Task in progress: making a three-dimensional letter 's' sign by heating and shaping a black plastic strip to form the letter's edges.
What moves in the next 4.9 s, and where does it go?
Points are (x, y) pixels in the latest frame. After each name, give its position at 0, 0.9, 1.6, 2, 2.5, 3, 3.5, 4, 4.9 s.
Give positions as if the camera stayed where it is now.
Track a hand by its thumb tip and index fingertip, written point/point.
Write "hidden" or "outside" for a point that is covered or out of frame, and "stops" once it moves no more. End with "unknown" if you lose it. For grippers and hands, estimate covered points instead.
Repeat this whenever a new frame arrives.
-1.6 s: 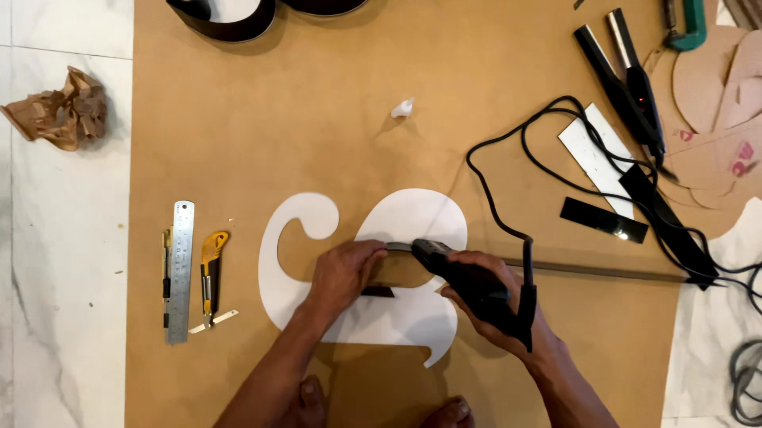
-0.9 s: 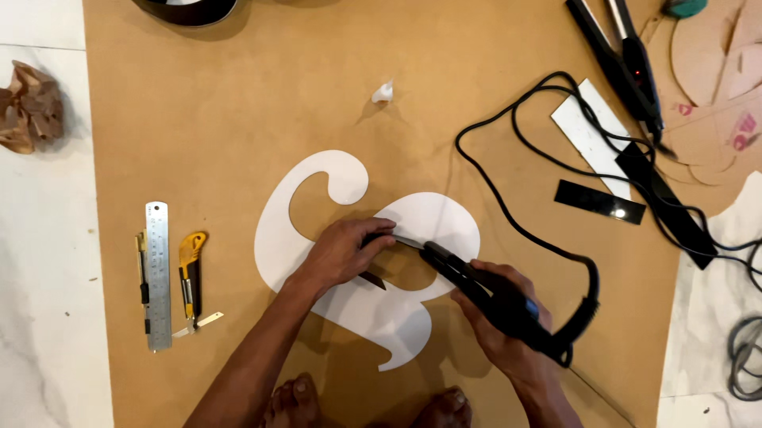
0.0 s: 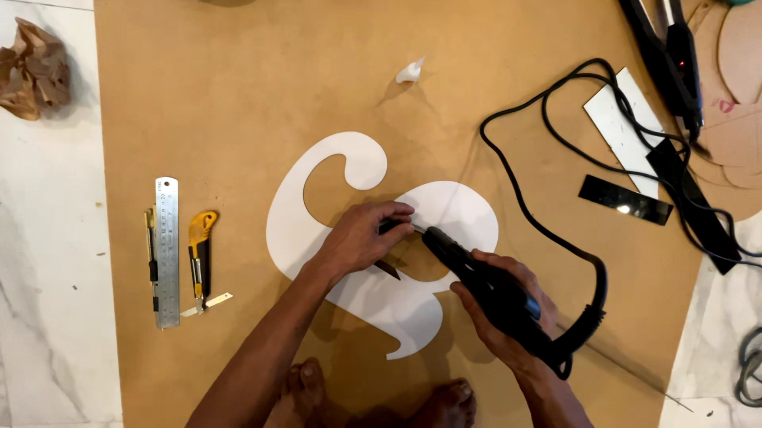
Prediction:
black hair straightener with blue patch: (495, 297) (491, 304) (503, 296) (504, 299) (507, 303) (512, 305) (515, 310) (518, 312) (503, 301)
long black plastic strip: (418, 228) (425, 227) (435, 225) (436, 228) (438, 229) (438, 230) (435, 231) (436, 233) (427, 230)
left hand: (408, 228)/(412, 214) (422, 228)/(425, 213) (426, 227)/(428, 212) (425, 227)/(427, 211) (425, 227)/(428, 211) (426, 227)/(428, 211) (425, 227)/(427, 212) (424, 227)/(434, 218) (422, 230)/(432, 206)
right hand: (456, 287)/(484, 257) (451, 290)/(485, 262) (463, 294)/(501, 266) (465, 294)/(500, 267) (472, 298)/(503, 268) (474, 296)/(508, 271) (475, 296)/(510, 272) (475, 300)/(512, 276) (461, 293)/(495, 265)

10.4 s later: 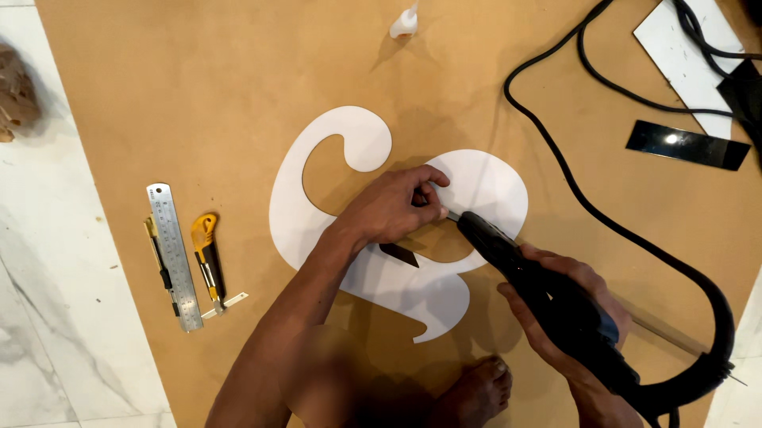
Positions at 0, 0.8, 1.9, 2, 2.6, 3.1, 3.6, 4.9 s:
black hair straightener with blue patch: (551, 303) (546, 305) (542, 310) stops
small white glue bottle: (405, 23) (405, 23) (405, 23) (405, 23) (405, 23) (405, 23) (418, 52) (369, 167)
left hand: (439, 210)/(446, 193) (441, 210)/(445, 190) (431, 210)/(439, 184) (430, 210)/(438, 184) (398, 142)/(400, 136) (406, 44)/outside (415, 63)/(427, 38) (373, 191)/(368, 193)
right hand: (502, 291)/(543, 263) (496, 289)/(536, 265) (493, 291)/(530, 266) (492, 290)/(530, 265) (497, 293)/(535, 269) (493, 293)/(526, 268) stops

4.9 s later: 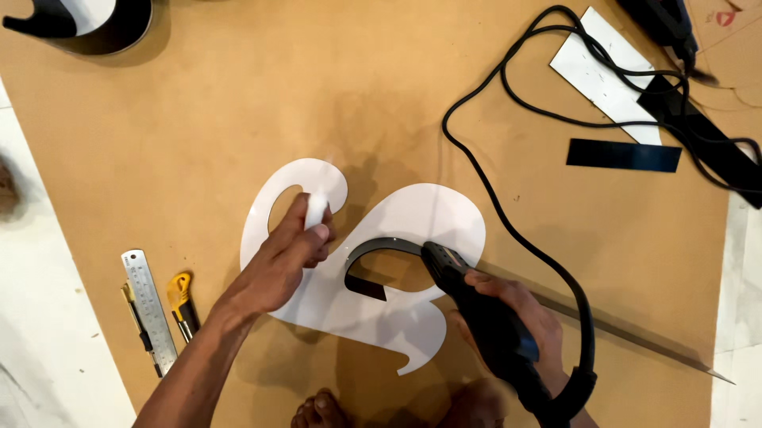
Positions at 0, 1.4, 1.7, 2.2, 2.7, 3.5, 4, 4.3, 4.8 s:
small white glue bottle: (316, 213) (321, 256) (329, 257) (328, 252) (328, 218) (337, 206) (341, 209) stops
left hand: (322, 235)/(318, 236) (329, 266)/(324, 247) (337, 269)/(333, 252) (336, 263)/(332, 244) (323, 225)/(320, 206) (310, 222)/(350, 212) (313, 221)/(348, 216) stops

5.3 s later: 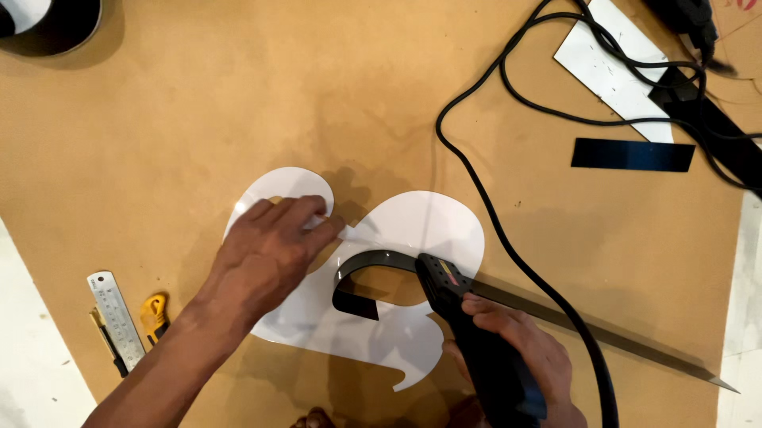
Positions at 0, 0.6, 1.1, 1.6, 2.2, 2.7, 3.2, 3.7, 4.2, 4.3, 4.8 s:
black hair straightener with blue patch: (485, 350) (487, 350) (489, 346) (491, 350) (499, 356) stops
small white glue bottle: (321, 224) (343, 166) (357, 163) stops
left hand: (290, 235)/(329, 225) (340, 174)/(342, 161) (343, 177)/(336, 146) (389, 263)/(373, 233) (388, 264)/(374, 232) (388, 265)/(373, 233) (393, 264)/(372, 230) (402, 266)/(373, 223) (416, 268)/(379, 223) (416, 267)/(378, 222) (410, 265)/(380, 224)

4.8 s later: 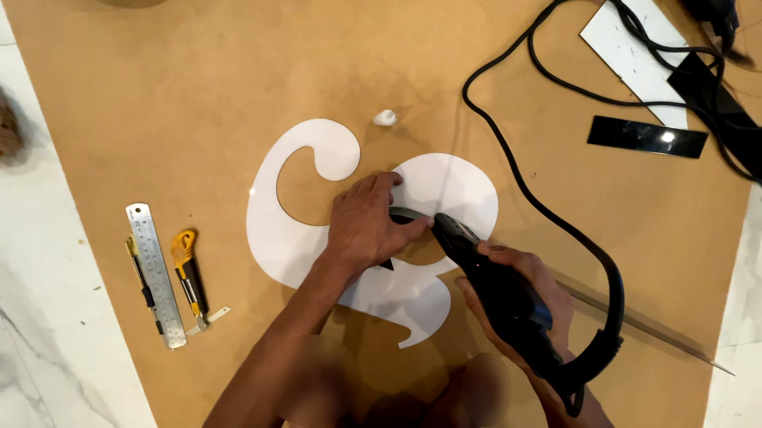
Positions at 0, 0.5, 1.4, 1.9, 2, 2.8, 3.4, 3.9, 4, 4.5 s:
black hair straightener with blue patch: (505, 297) (508, 301) (517, 304) (517, 305) (517, 304) (519, 273) (534, 263) stops
left hand: (426, 222)/(399, 184) (382, 214)/(376, 194) (384, 217)/(379, 216) (381, 217)/(381, 220) (381, 218)/(381, 221) (373, 228)/(372, 233) (378, 226)/(376, 230) (377, 224)/(376, 230) (377, 223)/(376, 231) (378, 223)/(377, 223)
right hand: (460, 285)/(488, 255) (463, 284)/(489, 256) (470, 292)/(502, 258) (472, 291)/(500, 259) (472, 289)/(500, 258) (467, 269)/(496, 230) (481, 262)/(506, 220) stops

